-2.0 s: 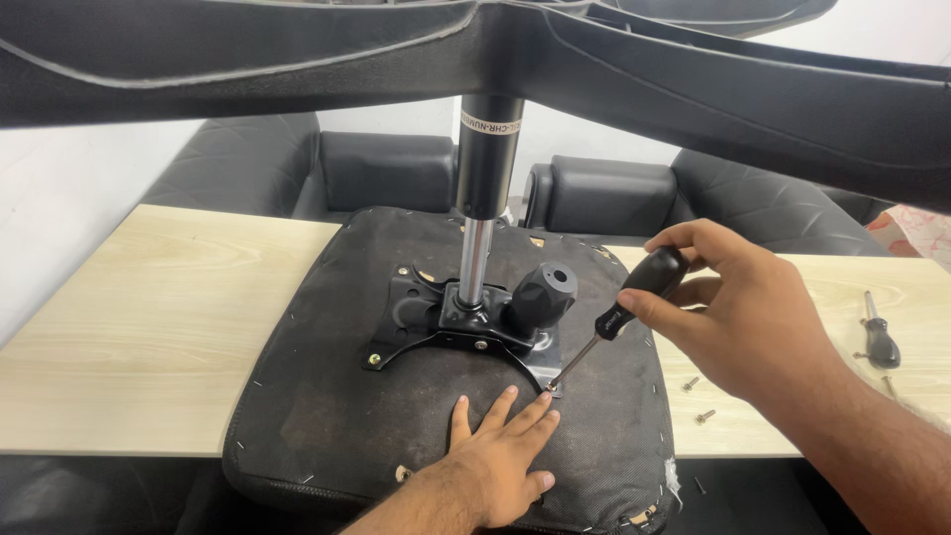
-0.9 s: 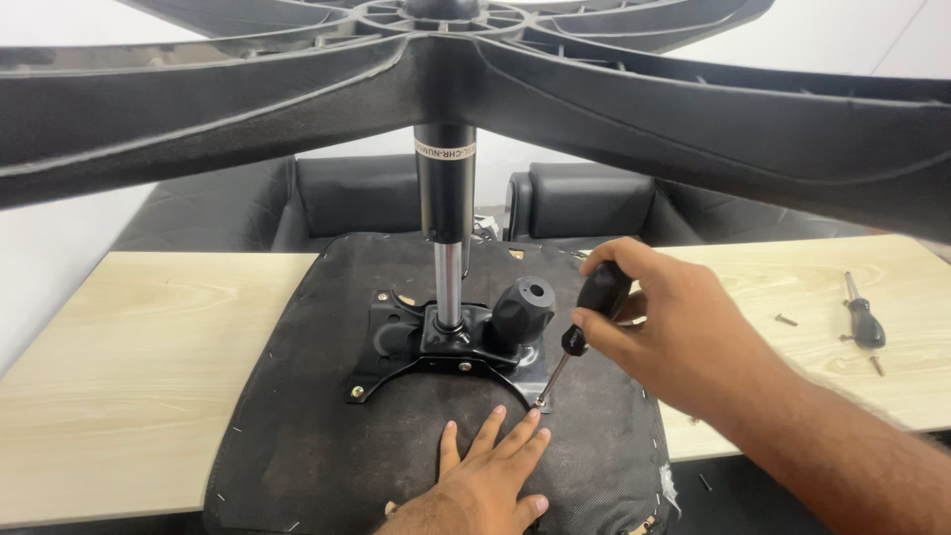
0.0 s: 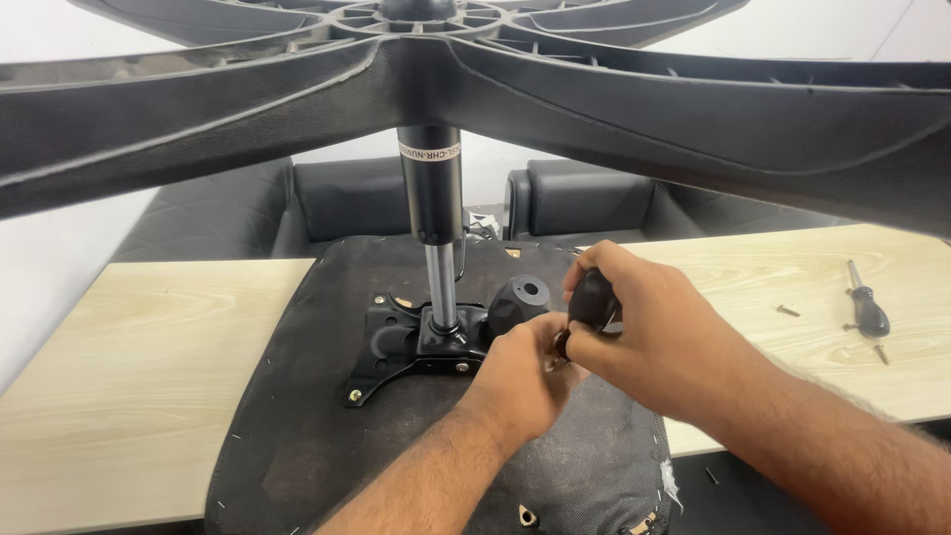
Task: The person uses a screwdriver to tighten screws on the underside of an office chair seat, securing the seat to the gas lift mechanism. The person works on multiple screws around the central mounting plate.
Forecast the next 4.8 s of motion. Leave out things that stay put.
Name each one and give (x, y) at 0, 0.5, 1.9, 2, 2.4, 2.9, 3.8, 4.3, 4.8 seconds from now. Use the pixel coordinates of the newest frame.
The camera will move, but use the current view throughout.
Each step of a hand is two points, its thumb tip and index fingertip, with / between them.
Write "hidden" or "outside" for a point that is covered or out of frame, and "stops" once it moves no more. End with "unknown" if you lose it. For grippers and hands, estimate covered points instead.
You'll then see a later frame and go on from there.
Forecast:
black-handled screwdriver: (585, 309) (579, 303) (585, 295) (585, 294) (572, 302) (556, 300) (560, 302) (565, 301) (570, 299)
left hand: (591, 367)/(588, 349) (580, 354)/(576, 360) (590, 331)/(601, 311) (582, 332)/(594, 321) (581, 335)/(587, 312) (578, 343)/(590, 305) (566, 355)/(573, 314) (574, 345)/(567, 321) (576, 341)/(566, 324)
right hand: (575, 339)/(585, 298) (543, 312)/(571, 299) (573, 315)/(575, 268) (581, 310)/(577, 270) (548, 295)/(546, 250) (546, 310)/(573, 283) (547, 314)/(575, 296) (562, 309)/(579, 282) (561, 309)/(585, 294)

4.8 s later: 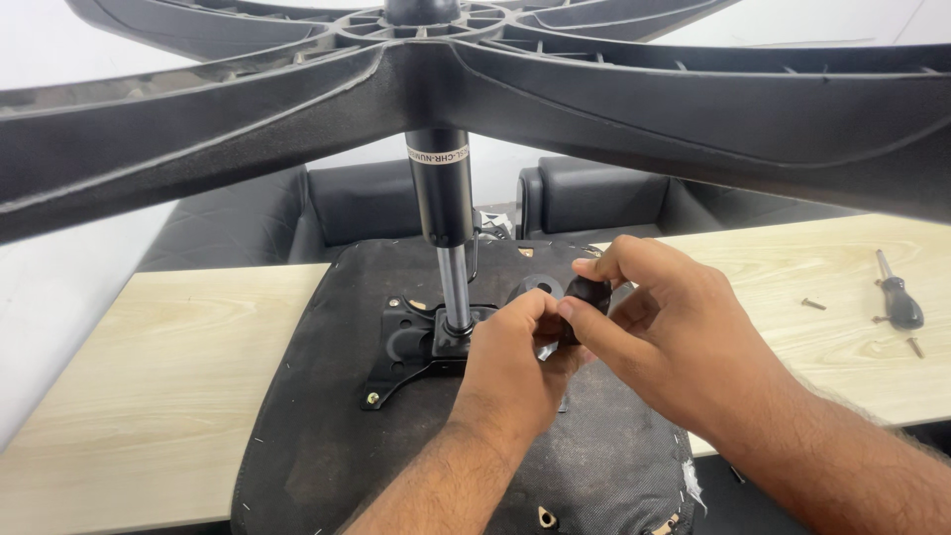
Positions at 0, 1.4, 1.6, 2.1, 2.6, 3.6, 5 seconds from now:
black-handled screwdriver: (581, 303) (570, 327) (567, 331) (585, 319) (588, 314) (587, 311) (600, 312)
left hand: (588, 346)/(577, 328) (566, 362)/(582, 329) (566, 365)/(594, 343) (607, 351)/(607, 313) (614, 346)/(600, 321) (577, 332)/(587, 296) (597, 346)/(586, 324)
right hand: (572, 314)/(596, 299) (566, 344)/(564, 302) (556, 354)/(557, 307) (580, 335)/(596, 276) (584, 328)/(609, 301) (601, 284)/(590, 267) (596, 284)/(621, 285)

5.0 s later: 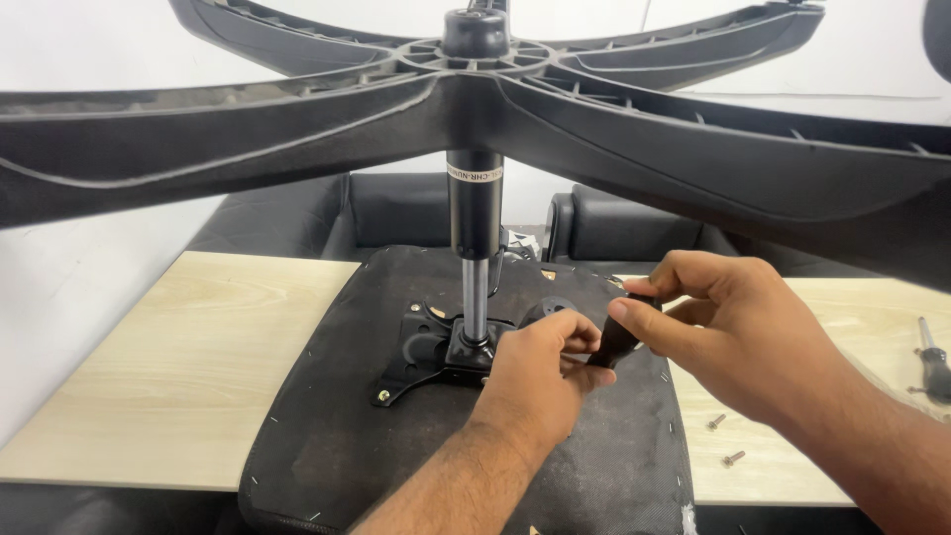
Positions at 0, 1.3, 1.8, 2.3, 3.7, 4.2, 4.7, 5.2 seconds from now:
black-handled screwdriver: (614, 342) (606, 331) (612, 340) (615, 340) (609, 340) (610, 341) (597, 350) (592, 342)
left hand: (608, 375)/(599, 352) (611, 375)/(598, 354) (612, 382)/(601, 362) (614, 384)/(605, 366) (611, 389)/(605, 367) (610, 379)/(610, 350) (597, 395)/(598, 359) (598, 381)/(593, 347)
right hand: (612, 314)/(638, 318) (608, 314)/(614, 293) (621, 320)/(620, 303) (631, 326)/(633, 310) (610, 340)/(641, 320) (614, 333)/(631, 315) (621, 338)/(642, 315) (608, 327)/(628, 325)

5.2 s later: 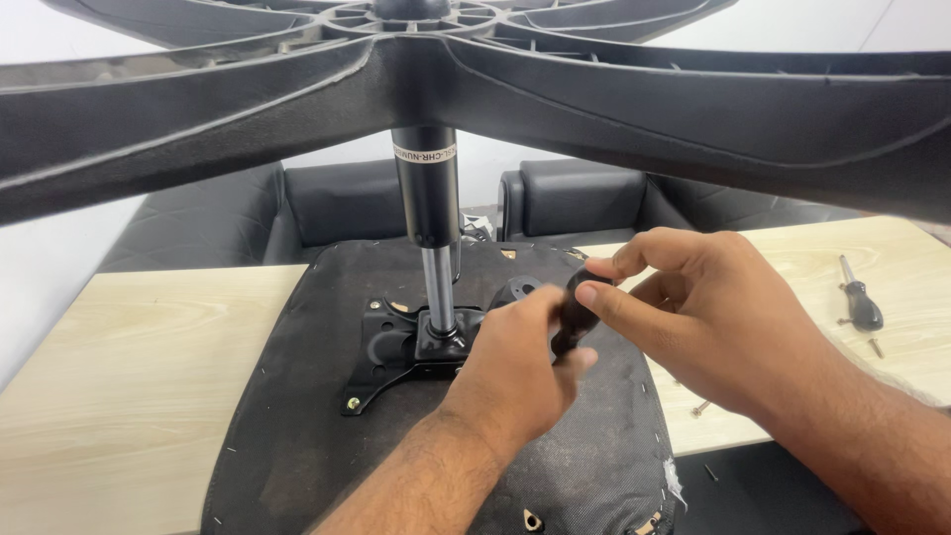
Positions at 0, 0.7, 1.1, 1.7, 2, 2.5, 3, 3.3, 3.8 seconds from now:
black-handled screwdriver: (576, 317) (583, 310) (586, 314) (579, 310) (580, 314) (577, 315) (589, 318) (595, 327) (599, 323)
left hand: (586, 356)/(577, 322) (602, 348)/(583, 321) (592, 349)/(581, 322) (595, 349)/(578, 335) (599, 355)/(576, 344) (602, 361)/(573, 350) (600, 359)/(600, 333) (610, 366)/(601, 343) (612, 360)/(593, 342)
right hand: (592, 299)/(611, 295) (590, 299)/(600, 270) (593, 299)/(594, 269) (596, 304)/(590, 276) (592, 313)/(591, 282) (585, 318)/(582, 288) (600, 309)/(589, 278) (598, 313)/(610, 291) (608, 293)/(636, 296)

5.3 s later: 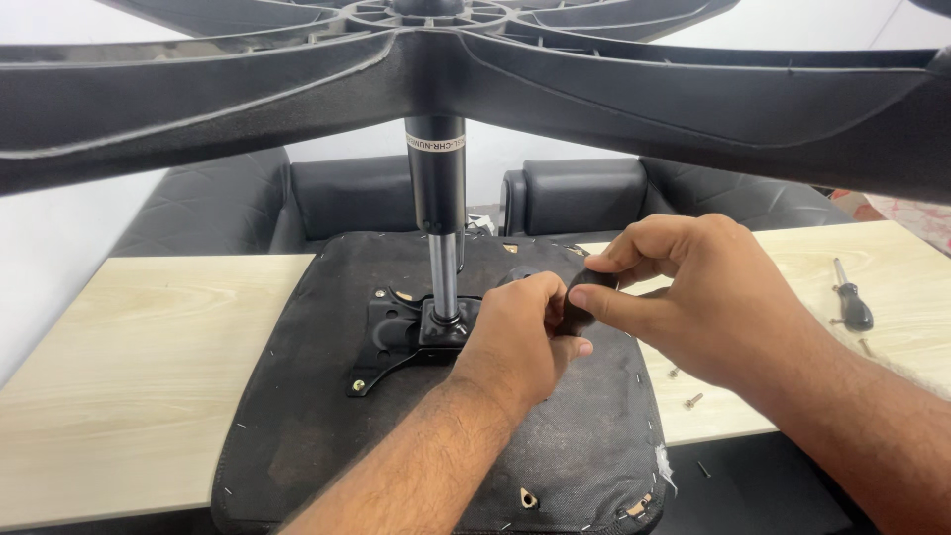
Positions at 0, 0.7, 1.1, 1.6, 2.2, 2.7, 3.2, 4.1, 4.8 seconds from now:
left hand: (589, 345)/(570, 323) (600, 343)/(586, 333) (606, 349)/(593, 331) (599, 341)/(587, 325) (589, 338)/(578, 305) (591, 339)/(576, 310) (583, 330)/(577, 297) (577, 316)/(574, 294) (594, 322)/(579, 288)
right hand: (580, 299)/(603, 280) (589, 304)/(602, 274) (591, 307)/(594, 281) (579, 303)/(579, 281) (578, 295)/(577, 270) (576, 297)/(574, 278) (563, 285)/(563, 267) (593, 265)/(600, 242) (577, 269)/(594, 265)

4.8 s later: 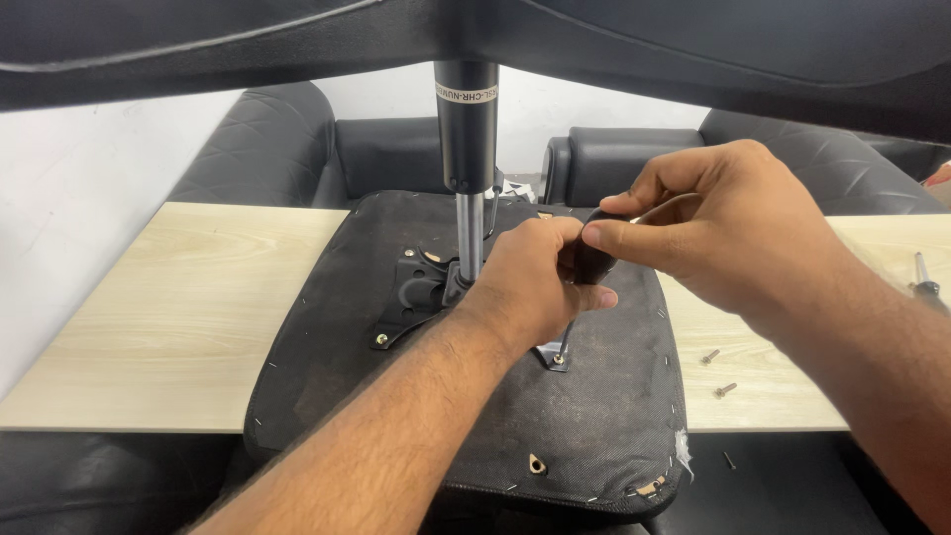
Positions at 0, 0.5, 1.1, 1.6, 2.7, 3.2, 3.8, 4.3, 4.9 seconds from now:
black-handled screwdriver: (588, 267) (590, 270) (589, 270) (598, 273) (602, 275) (611, 272) (605, 271) (601, 268) (586, 273)
left hand: (616, 299)/(602, 262) (619, 306)/(604, 260) (624, 305)/(603, 275) (622, 302)/(605, 272) (613, 312)/(612, 274) (620, 309)/(606, 289) (618, 305)/(612, 277) (618, 304)/(602, 278) (611, 310)/(590, 286)
right hand: (601, 241)/(619, 237) (599, 240)/(616, 231) (590, 252)/(611, 241) (593, 257)/(593, 238) (619, 252)/(624, 233) (619, 248)/(623, 231) (630, 257)/(652, 232) (606, 242)/(634, 240) (590, 251)/(619, 253)

